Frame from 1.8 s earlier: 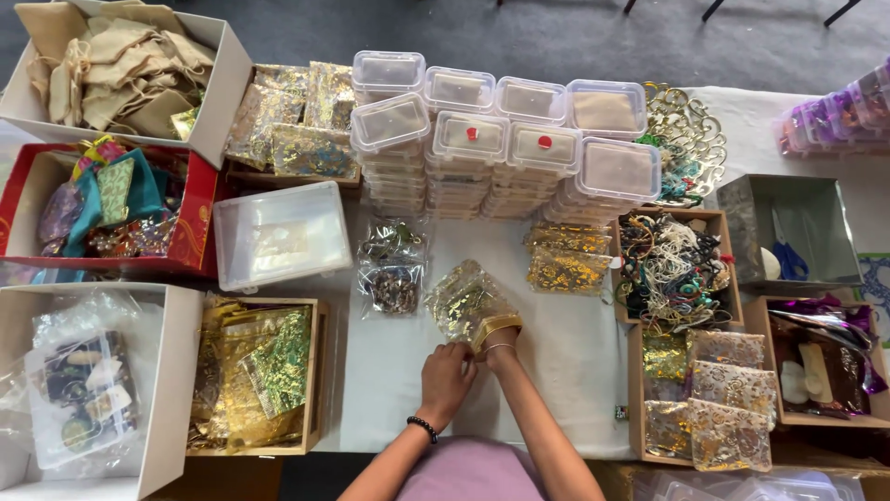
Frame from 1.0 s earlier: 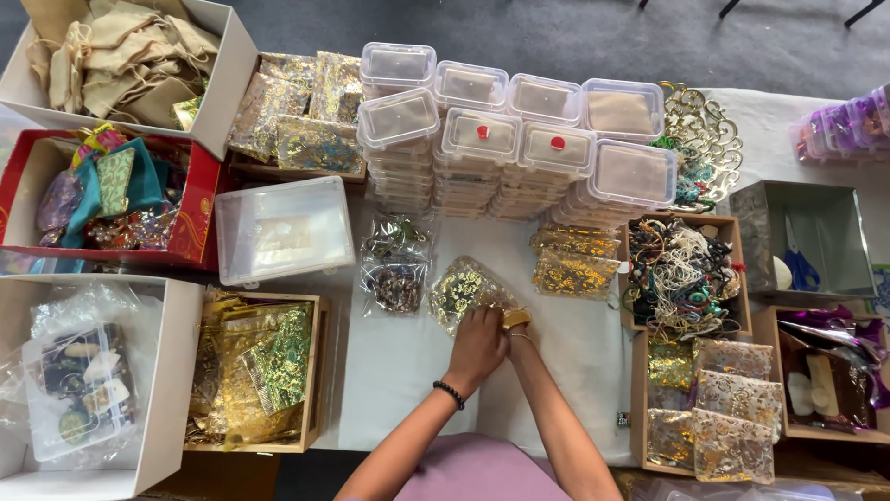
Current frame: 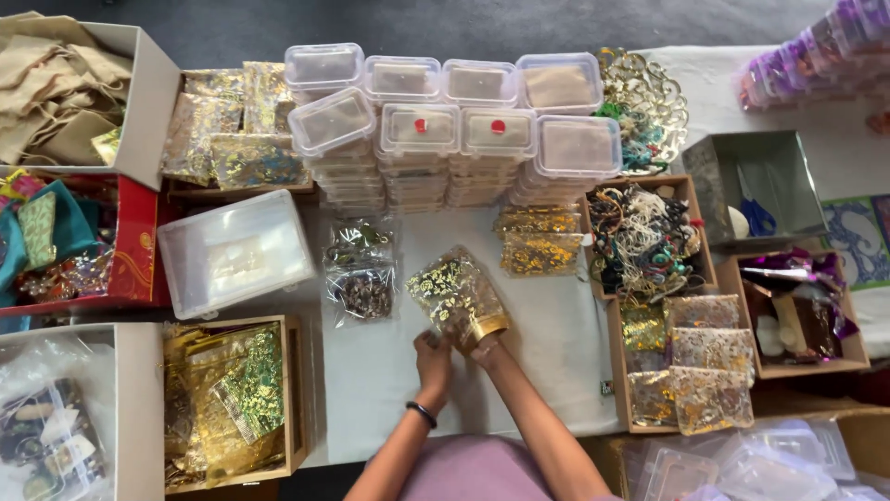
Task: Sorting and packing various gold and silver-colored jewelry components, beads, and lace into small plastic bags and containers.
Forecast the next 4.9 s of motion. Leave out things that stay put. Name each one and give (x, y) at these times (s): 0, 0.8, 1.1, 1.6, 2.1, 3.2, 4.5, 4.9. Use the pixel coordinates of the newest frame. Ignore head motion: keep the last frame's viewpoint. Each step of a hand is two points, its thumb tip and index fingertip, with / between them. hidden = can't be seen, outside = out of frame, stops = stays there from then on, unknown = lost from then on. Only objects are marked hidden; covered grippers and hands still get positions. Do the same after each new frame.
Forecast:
gold-patterned organza pouch: (456, 296) (460, 321) (454, 310) (503, 333) (531, 264) (540, 280) stops
gold-patterned organza pouch: hidden hidden hidden hidden hidden (206, 383) (143, 411) (411, 390)
left hand: (446, 327)/(435, 329) (432, 340)/(439, 342) (428, 340)/(432, 339) (485, 394)/(489, 383) (457, 393)/(461, 380) (220, 374)/(212, 386) (189, 412)/(184, 408) (441, 418)/(447, 411)
right hand: (463, 309)/(456, 310) (507, 305)/(502, 309) (489, 297)/(486, 299) (516, 320)/(528, 306) (530, 256)/(503, 253) (478, 348)/(479, 334) (480, 353)/(480, 341) (485, 351)/(485, 340)

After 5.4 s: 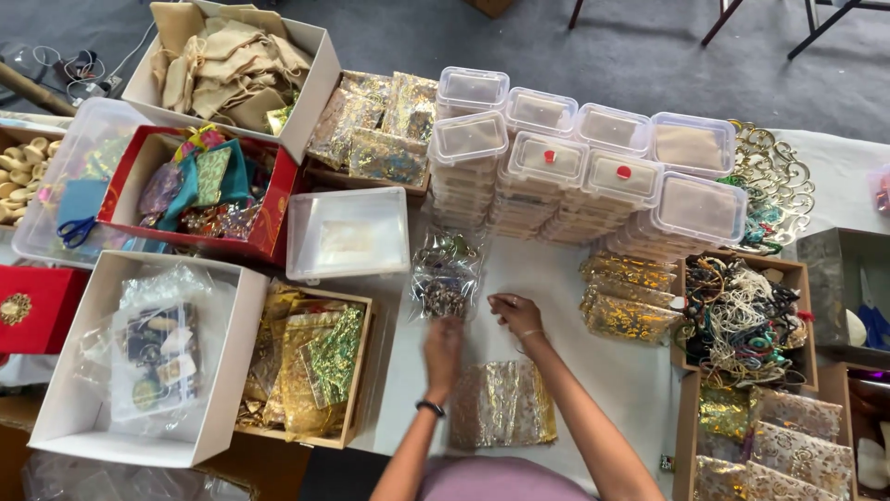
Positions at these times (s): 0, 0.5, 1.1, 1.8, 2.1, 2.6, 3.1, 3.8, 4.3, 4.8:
gold-patterned organza pouch: (501, 404) (501, 404) (501, 404) (501, 404) (501, 404) (501, 404) (501, 404) (503, 396) (501, 368) (479, 349)
clear packet of brown beads: (444, 292) (447, 299) (453, 293) (496, 336) (532, 322) (535, 336) (535, 335) (584, 344) (607, 394) (604, 393)
left hand: (455, 327)/(457, 321) (418, 285)/(417, 287) (434, 285)/(441, 281) (486, 315)/(492, 316) (504, 348)/(509, 324) (498, 371)/(505, 362) (498, 341)/(499, 332) (481, 363)/(460, 347) (493, 336)/(491, 323) (516, 375)/(510, 373)
right hand: (490, 301)/(490, 300) (475, 289)/(477, 292) (465, 290)/(471, 255) (525, 334)/(518, 317) (532, 343)/(532, 343) (556, 389)/(551, 376) (560, 356)/(557, 350) (588, 347)/(590, 332) (618, 396)/(613, 386) (616, 397)/(613, 386)

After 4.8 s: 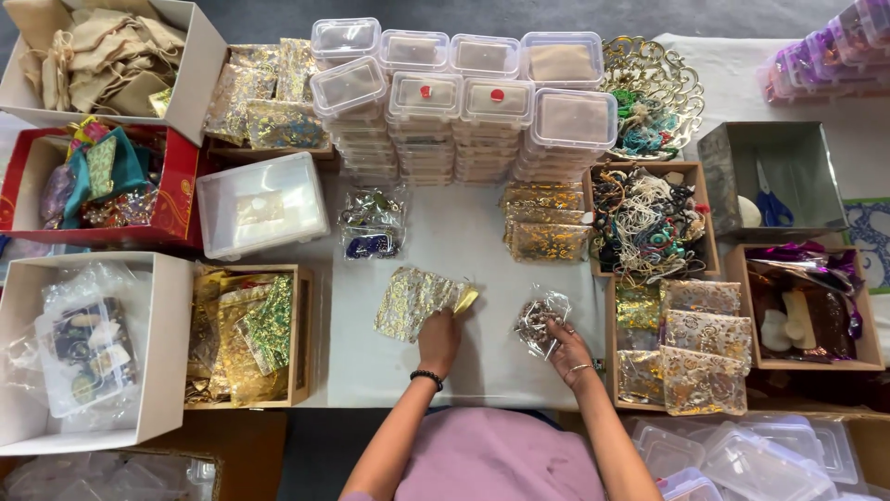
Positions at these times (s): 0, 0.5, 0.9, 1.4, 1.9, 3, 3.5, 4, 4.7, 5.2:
gold-patterned organza pouch: (423, 303) (430, 299) (425, 295) (434, 296) (438, 296) (462, 261) (463, 258) (457, 270) (445, 288) (450, 297)
clear packet of brown beads: (541, 321) (541, 320) (542, 320) (534, 326) (508, 326) (489, 314) (495, 315) (493, 307) (468, 297) hidden
left hand: (454, 318)/(450, 318) (478, 316)/(457, 298) (458, 306)/(456, 305) (467, 306)/(463, 308) (464, 313)/(463, 301) (448, 332)/(446, 319) (458, 310)/(454, 304) (462, 319)/(456, 314) (474, 337)/(470, 328) (482, 347)/(480, 340)
right hand: (551, 322)/(549, 313) (551, 322)/(549, 314) (552, 321)/(549, 313) (550, 322)/(544, 316) (511, 318)/(509, 313) (497, 305)/(492, 302) (502, 306)/(497, 306) (488, 308)/(486, 300) (484, 306)/(484, 300) (491, 304)/(492, 293)

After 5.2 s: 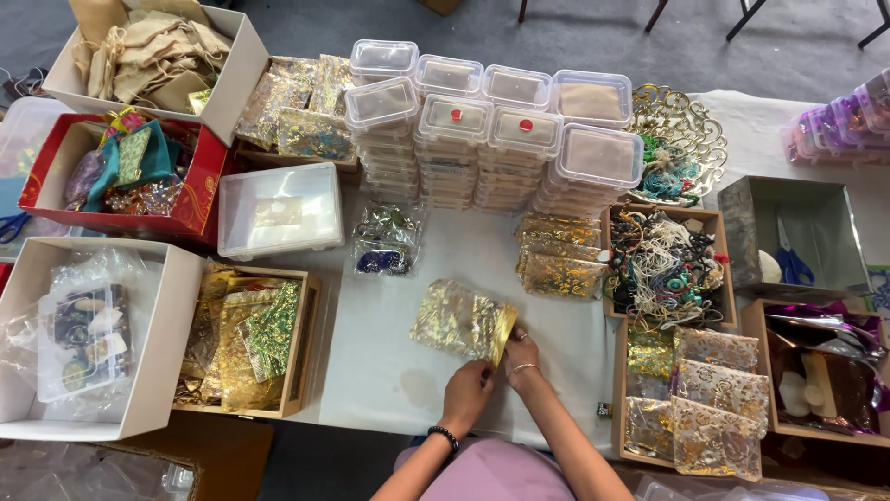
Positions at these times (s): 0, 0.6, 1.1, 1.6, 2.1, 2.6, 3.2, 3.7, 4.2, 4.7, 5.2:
gold-patterned organza pouch: (463, 321) (455, 314) (490, 309) (473, 311) (495, 342) (492, 344) (500, 342) (492, 343) (501, 316) (547, 315) (549, 295)
left hand: (494, 376)/(492, 368) (513, 322)/(512, 314) (472, 352)/(463, 348) (470, 362)/(474, 369) (472, 376)/(471, 385) (476, 389)/(475, 393) (473, 360)/(479, 361) (471, 361)/(477, 363) (492, 352)/(491, 355) (530, 429)/(537, 391) (355, 348)/(352, 345)
right hand: (503, 333)/(506, 322) (506, 332)/(499, 332) (507, 322)/(499, 315) (484, 315)/(479, 314) (506, 365)/(496, 360) (508, 376)/(498, 367) (542, 329)/(552, 331) (518, 334)/(520, 345) (543, 320)/(542, 316) (563, 300)/(550, 286) (505, 303)/(495, 293)

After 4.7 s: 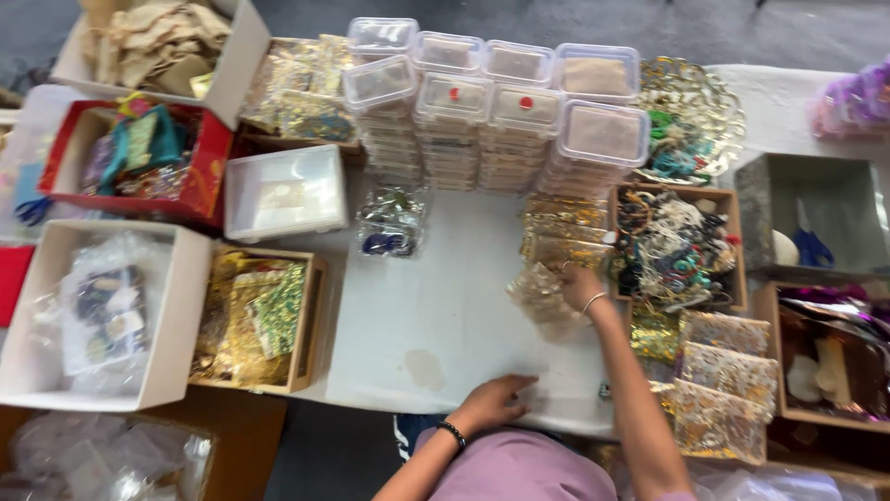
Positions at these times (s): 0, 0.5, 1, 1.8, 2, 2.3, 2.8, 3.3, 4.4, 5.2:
gold-patterned organza pouch: (548, 298) (548, 278) stops
gold-patterned organza pouch: hidden hidden hidden (203, 316) (185, 305) (193, 287) (218, 274) (229, 270) (395, 298) (395, 299)
clear packet of blue beads: (387, 244) (387, 244) (387, 244) (387, 244) (387, 244) (387, 244) (387, 244) (387, 244) (499, 317) (454, 347)
left hand: (526, 409)/(534, 373) (354, 329)/(352, 326) (289, 312)/(288, 308) (212, 318)/(204, 308) (187, 320)/(167, 304) (284, 290)/(275, 271) (291, 292)/(289, 277) (270, 290)/(262, 287) (445, 337)/(428, 308) (417, 329)/(416, 324)
right hand: (564, 283)/(552, 268) (505, 285)/(495, 275) (498, 314)/(496, 307) (490, 316)/(490, 309) (494, 322)/(494, 314) (496, 325)/(496, 318) (495, 324)/(494, 318) (484, 311)/(483, 306) (506, 324)/(508, 310) (455, 344)/(455, 342)

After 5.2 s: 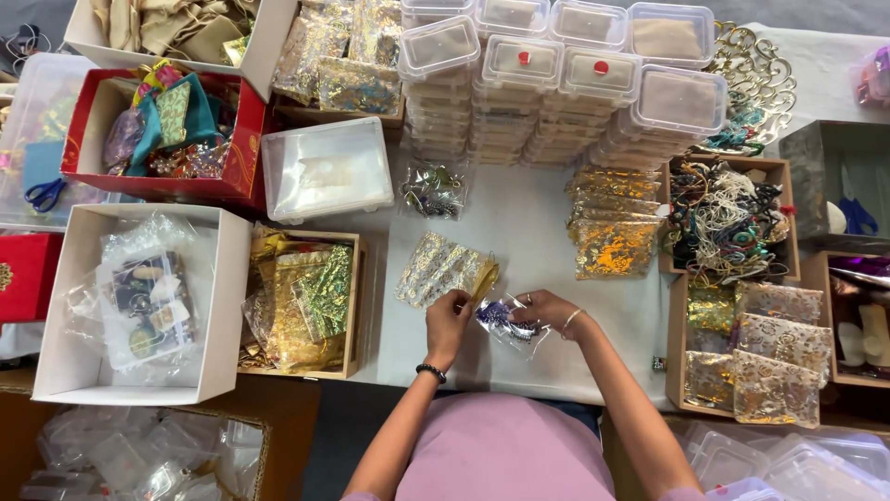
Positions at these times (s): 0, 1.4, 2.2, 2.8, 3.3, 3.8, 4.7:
gold-patterned organza pouch: (446, 273) (441, 262) (457, 257) (459, 257) (448, 262) (435, 298) (428, 275)
clear packet of blue beads: (506, 320) (491, 304) (487, 298) (490, 295) (489, 294) hidden hidden
left hand: (471, 303)/(469, 298) (457, 289)/(456, 284) (460, 303)/(456, 297) (465, 304)/(462, 300) (472, 312)/(469, 304) (476, 326)/(473, 320) (490, 276)/(485, 272)
right hand: (510, 316)/(507, 315) (495, 299)/(495, 297) (489, 293)/(491, 283) (489, 295)/(492, 288) (487, 289)/(489, 281) (468, 301)/(467, 288) (490, 281)/(477, 281)

